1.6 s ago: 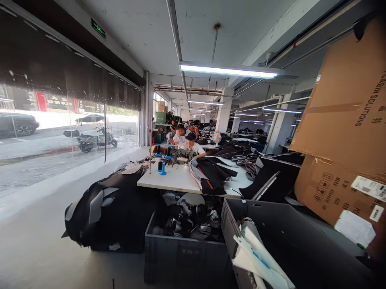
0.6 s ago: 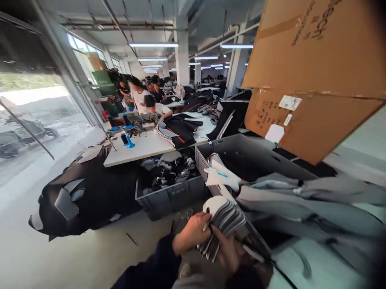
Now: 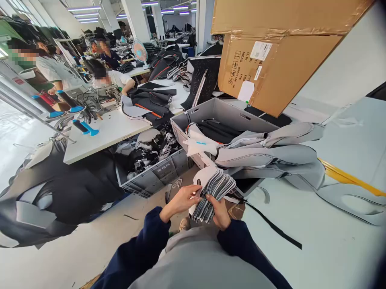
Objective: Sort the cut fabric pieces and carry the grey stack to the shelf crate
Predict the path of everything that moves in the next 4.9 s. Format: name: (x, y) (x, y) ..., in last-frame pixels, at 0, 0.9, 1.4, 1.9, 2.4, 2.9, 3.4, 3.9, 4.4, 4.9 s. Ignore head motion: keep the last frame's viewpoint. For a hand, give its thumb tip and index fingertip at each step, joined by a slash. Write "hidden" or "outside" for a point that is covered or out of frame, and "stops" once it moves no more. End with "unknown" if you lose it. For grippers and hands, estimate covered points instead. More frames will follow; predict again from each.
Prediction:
left hand: (199, 198)/(204, 189) (199, 193)/(201, 192) (194, 195)/(198, 188) (200, 203)/(199, 197) (201, 204)/(199, 197) (189, 200)/(197, 193) (198, 201)/(198, 197) (189, 198)/(197, 188) (199, 203)/(198, 193) (191, 196)/(196, 184)
right hand: (207, 195)/(210, 192) (207, 196)/(209, 194) (206, 199)/(208, 195) (205, 202)/(207, 198) (206, 202)/(207, 198) (206, 200)/(208, 198) (204, 200)/(205, 199) (203, 199)/(207, 197) (204, 199)/(205, 197) (209, 194)/(210, 191)

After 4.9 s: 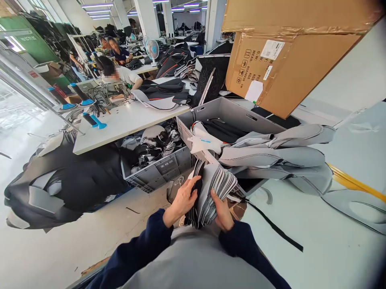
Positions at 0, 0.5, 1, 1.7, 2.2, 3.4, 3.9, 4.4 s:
stack of grey cut fabric pieces: (209, 191) (206, 191) (207, 190) (206, 188) (201, 187) stops
right hand: (213, 189)/(213, 187) (207, 189)/(207, 187) (208, 188)/(208, 186) (209, 184)/(207, 183) (205, 179)/(202, 178) (206, 178)/(203, 177) (207, 177)/(202, 175) (210, 173)/(200, 171)

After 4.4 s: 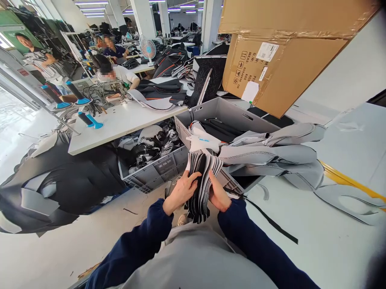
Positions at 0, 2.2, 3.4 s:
stack of grey cut fabric pieces: (201, 183) (191, 179) (193, 169)
left hand: (196, 181)/(201, 174) (184, 177)/(190, 168) (176, 173)/(181, 167)
right hand: (210, 170)/(200, 169) (188, 169)/(187, 167) (199, 171)/(200, 168)

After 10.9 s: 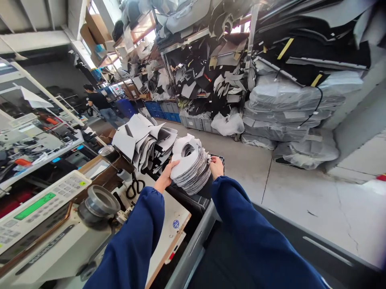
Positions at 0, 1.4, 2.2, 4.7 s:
left hand: (180, 160)/(180, 156) (192, 167)/(187, 157) (192, 168)/(187, 158) unknown
right hand: (210, 161)/(209, 157) (208, 165)/(205, 161) (213, 149)/(213, 151) unknown

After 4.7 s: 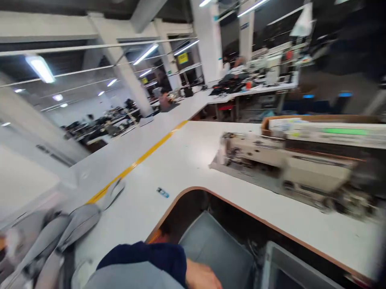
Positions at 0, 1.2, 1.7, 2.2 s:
single grey ring-shaped fabric piece: (113, 193) (85, 219) outside hidden
left hand: (219, 287)/(225, 278) (119, 218)/(120, 214) outside unknown

